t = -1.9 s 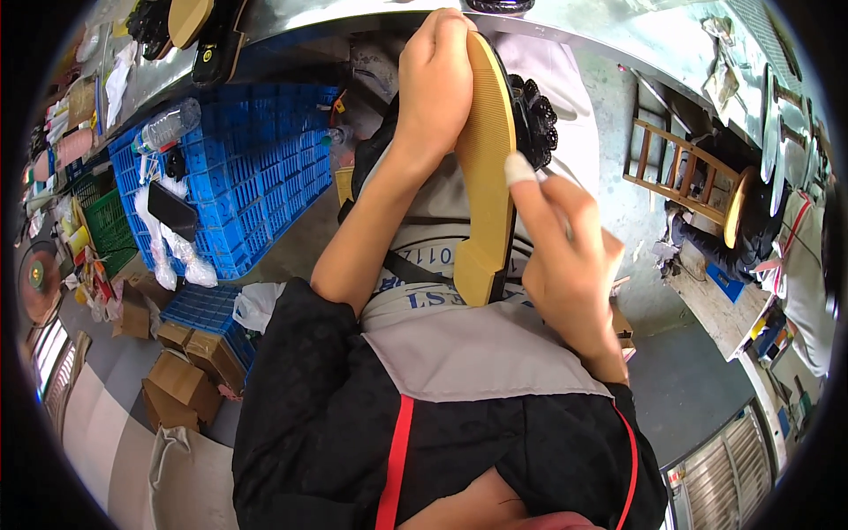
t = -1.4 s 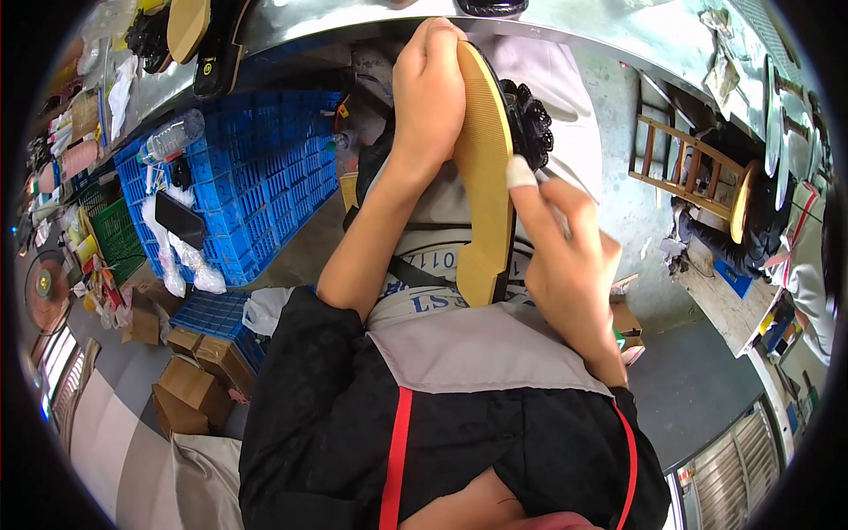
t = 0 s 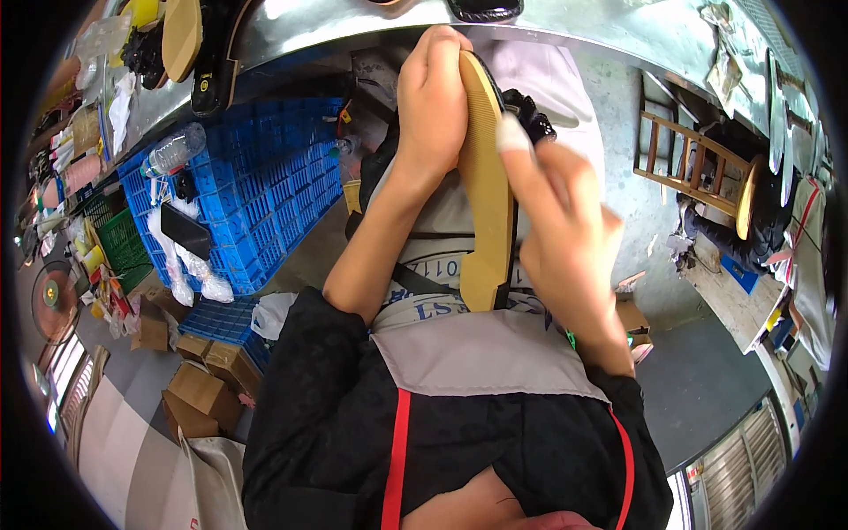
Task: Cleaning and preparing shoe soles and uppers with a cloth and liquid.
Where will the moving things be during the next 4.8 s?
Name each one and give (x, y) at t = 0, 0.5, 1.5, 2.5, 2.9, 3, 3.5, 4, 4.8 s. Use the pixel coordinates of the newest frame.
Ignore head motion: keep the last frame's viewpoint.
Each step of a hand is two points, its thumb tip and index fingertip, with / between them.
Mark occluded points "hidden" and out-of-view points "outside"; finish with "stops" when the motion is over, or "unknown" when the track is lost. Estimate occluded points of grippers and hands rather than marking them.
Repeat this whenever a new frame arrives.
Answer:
black flower sandal with tan sole: (493, 179) (487, 177) (469, 180) (488, 174) (478, 177) (478, 175) (477, 180) (484, 191) (481, 174)
small white cloth: (511, 134) (515, 173) (767, 65) (713, 68) (725, 92) (704, 97) (511, 211) (480, 53) (516, 198)
left hand: (442, 44)/(466, 57) (434, 48)/(459, 62) (432, 62)/(446, 78) (430, 14)/(453, 54) (417, 5)/(450, 56) (426, 1)/(459, 54) (447, 9)/(483, 72) (384, 11)/(465, 27) (427, 9)/(466, 68)
right hand: (551, 210)/(502, 146) (549, 227)/(503, 173) (739, 35)/(761, 31) unknown

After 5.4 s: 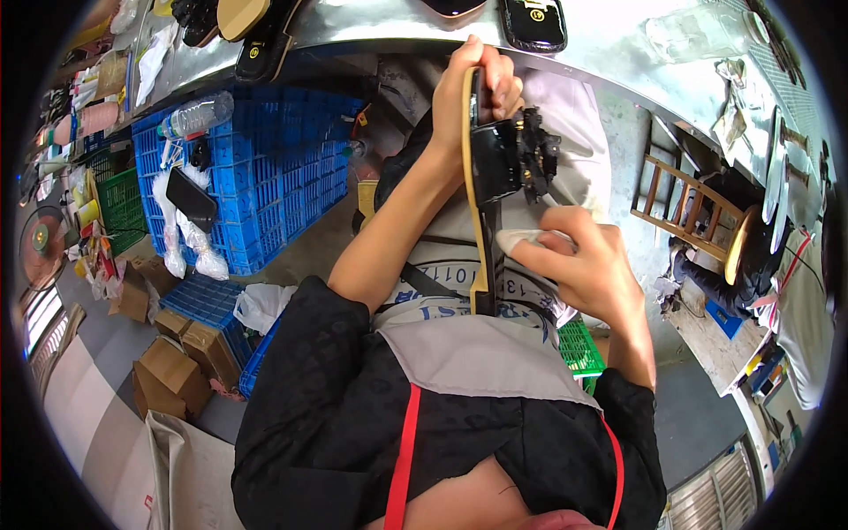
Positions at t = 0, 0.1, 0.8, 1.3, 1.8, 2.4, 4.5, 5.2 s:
black flower sandal with tan sole: (490, 183) (495, 186) (449, 208) (446, 204) (450, 200) (476, 195) (486, 202) (496, 196)
small white cloth: (517, 241) (542, 226) (700, 119) (714, 99) (736, 138) (499, 171) (505, 179) (658, 223)
clear plastic bottle: (697, 33) (697, 33) (683, 27) (753, 40) (707, 33) (712, 42) hidden hidden
left hand: (474, 36)/(489, 85) (481, 36)/(494, 85) (404, 81)/(461, 79) (375, 82)/(428, 99) (385, 76)/(433, 94) (478, 81)/(497, 108) (474, 188)/(504, 114) (483, 186)/(508, 111)
right hand: (546, 247)/(514, 240) (558, 235)/(532, 224) unknown

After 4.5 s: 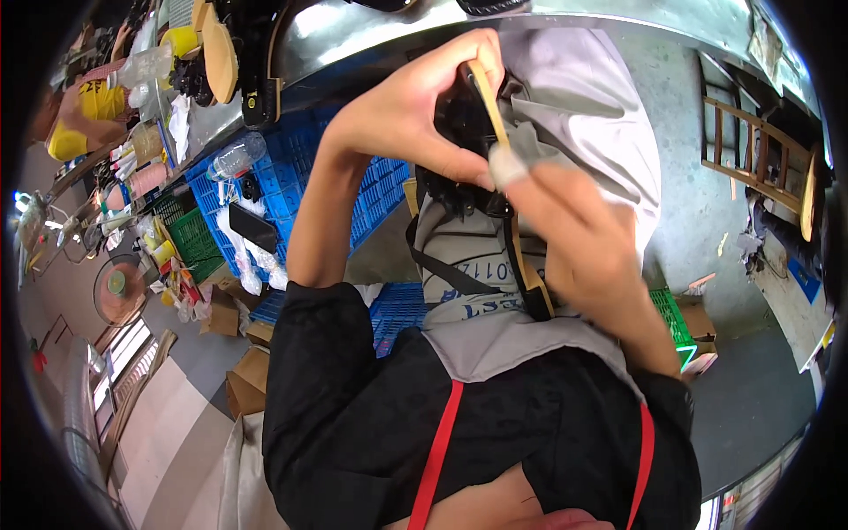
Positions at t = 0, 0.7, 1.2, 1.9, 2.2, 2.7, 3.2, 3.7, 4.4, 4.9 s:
black flower sandal with tan sole: (493, 192) (496, 187) (507, 172) (513, 176) (513, 173) (513, 170) (514, 170) (472, 187) (594, 186) (609, 191)
small white cloth: (506, 164) (692, 187) outside outside (743, 40) (527, 192) (553, 147) (592, 180) (689, 212) (705, 197)
left hand: (480, 179)/(488, 94) (479, 179)/(489, 92) (505, 84)/(501, 78) (515, 48)/(507, 68) (514, 44)/(509, 66) (514, 43)/(509, 64) (516, 48)/(509, 66) (442, 66)/(522, 56) (641, 24)/(625, 88) (604, 5)/(602, 51)
right hand: (540, 217)/(516, 177) (760, 157)/(744, 115) unknown

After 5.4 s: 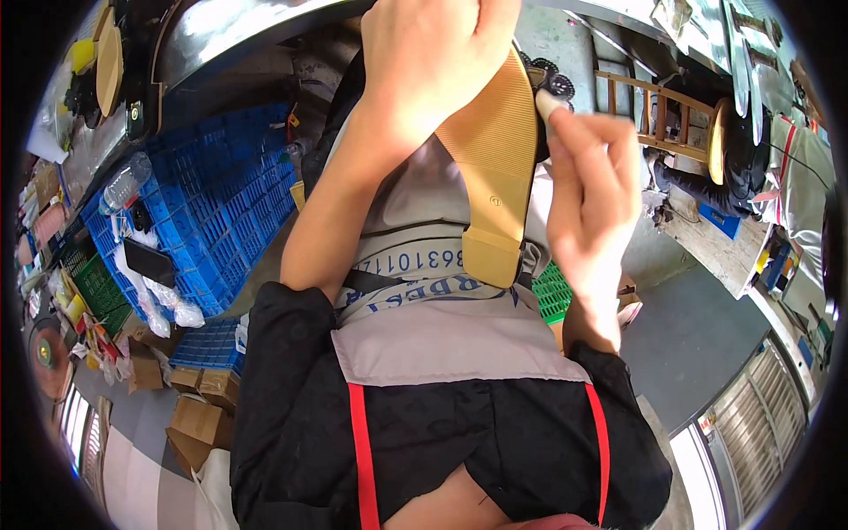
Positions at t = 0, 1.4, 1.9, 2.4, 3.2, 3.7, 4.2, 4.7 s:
black flower sandal with tan sole: (498, 159) (470, 160) (468, 155) (466, 155) (471, 165) (473, 168) (473, 159) outside
small white cloth: (547, 105) (501, 88) (510, 132) (503, 138) (508, 162) (572, 203) (591, 202) (604, 157)
left hand: outside/(476, 21) outside/(443, 37) outside/(438, 38) (433, 6)/(436, 37) outside/(428, 53) outside/(419, 38) outside/(422, 37) unknown
right hand: (565, 146)/(549, 107) (539, 162)/(503, 98) (540, 177)/(503, 124) (535, 189)/(499, 131) (532, 202)/(494, 152) (562, 225)/(557, 177) (603, 229)/(589, 169) (605, 176)/(614, 151)

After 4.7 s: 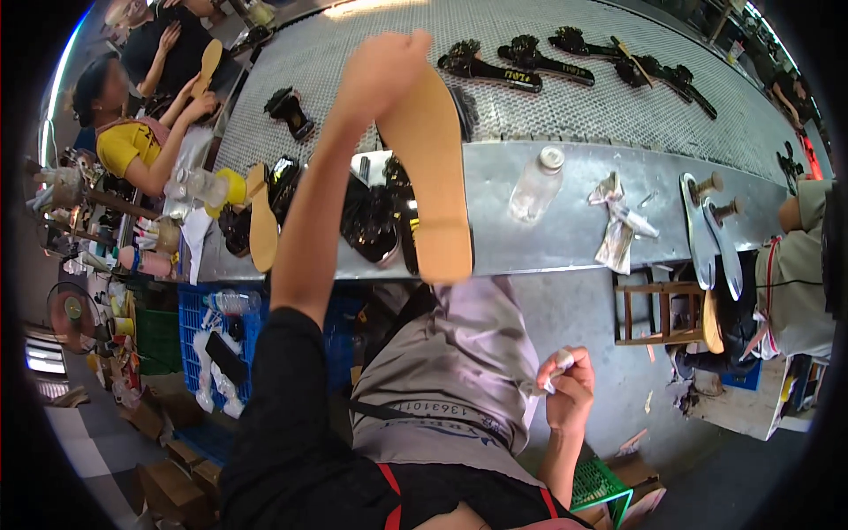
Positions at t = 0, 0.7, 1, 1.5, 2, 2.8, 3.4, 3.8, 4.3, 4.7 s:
black flower sandal with tan sole: (432, 159) (359, 84) (359, 84) (359, 84) (359, 84) hidden hidden hidden hidden hidden
black flower sandal with tan sole: (368, 216) (368, 216) (368, 216) (368, 216) (370, 196) (465, 326) (430, 380) (424, 383) stops
small white cloth: (556, 368) (583, 274) (541, 225) (571, 224) (563, 214) (476, 378) (454, 354) (441, 340) (426, 354) (434, 380)
clear plastic bottle: (535, 185) (535, 185) (535, 185) (591, 154) (557, 173) (534, 192) stops
left hand: (415, 35)/(402, 61) (358, 139)/(349, 151) (369, 290)/(369, 294) (367, 272)/(368, 280) (399, 211)/(369, 189) (438, 412)/(458, 390) (386, 273)/(430, 292) (361, 281)/(411, 294) (362, 283)/(408, 295) (368, 282)/(413, 296)
right hand: (558, 381)/(564, 363) (582, 281)/(589, 262) (543, 161)/(563, 145) (634, 160)/(630, 164) (560, 147)/(585, 132) (486, 323)/(476, 298) (443, 352)/(434, 346) (448, 338)/(437, 326) (439, 359)/(425, 351) (451, 383)/(434, 376)

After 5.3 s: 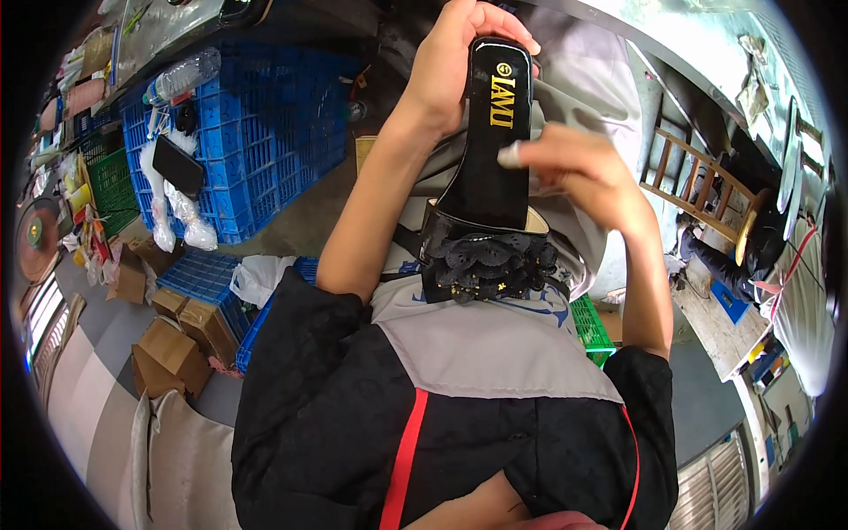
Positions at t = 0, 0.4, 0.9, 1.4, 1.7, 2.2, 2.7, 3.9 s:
black flower sandal with tan sole: (493, 170) (490, 169) (487, 171) (492, 170) (484, 165) (481, 155) (414, 157) (482, 151)
small white cloth: (511, 155) (481, 183) (499, 179) (493, 114) (486, 103) (518, 28) (607, 86) (498, 95)
left hand: outside/(531, 40) outside/(532, 43) outside/(525, 41) outside/(519, 26) outside/(506, 11) outside outside outside/(501, 2)
right hand: (565, 175)/(513, 154) (558, 181)/(486, 171) (544, 193)/(499, 190) (542, 132)/(492, 126) (557, 104)/(493, 87) (594, 72)/(529, 28) (642, 99)/(610, 49) (518, 123)/(490, 95)

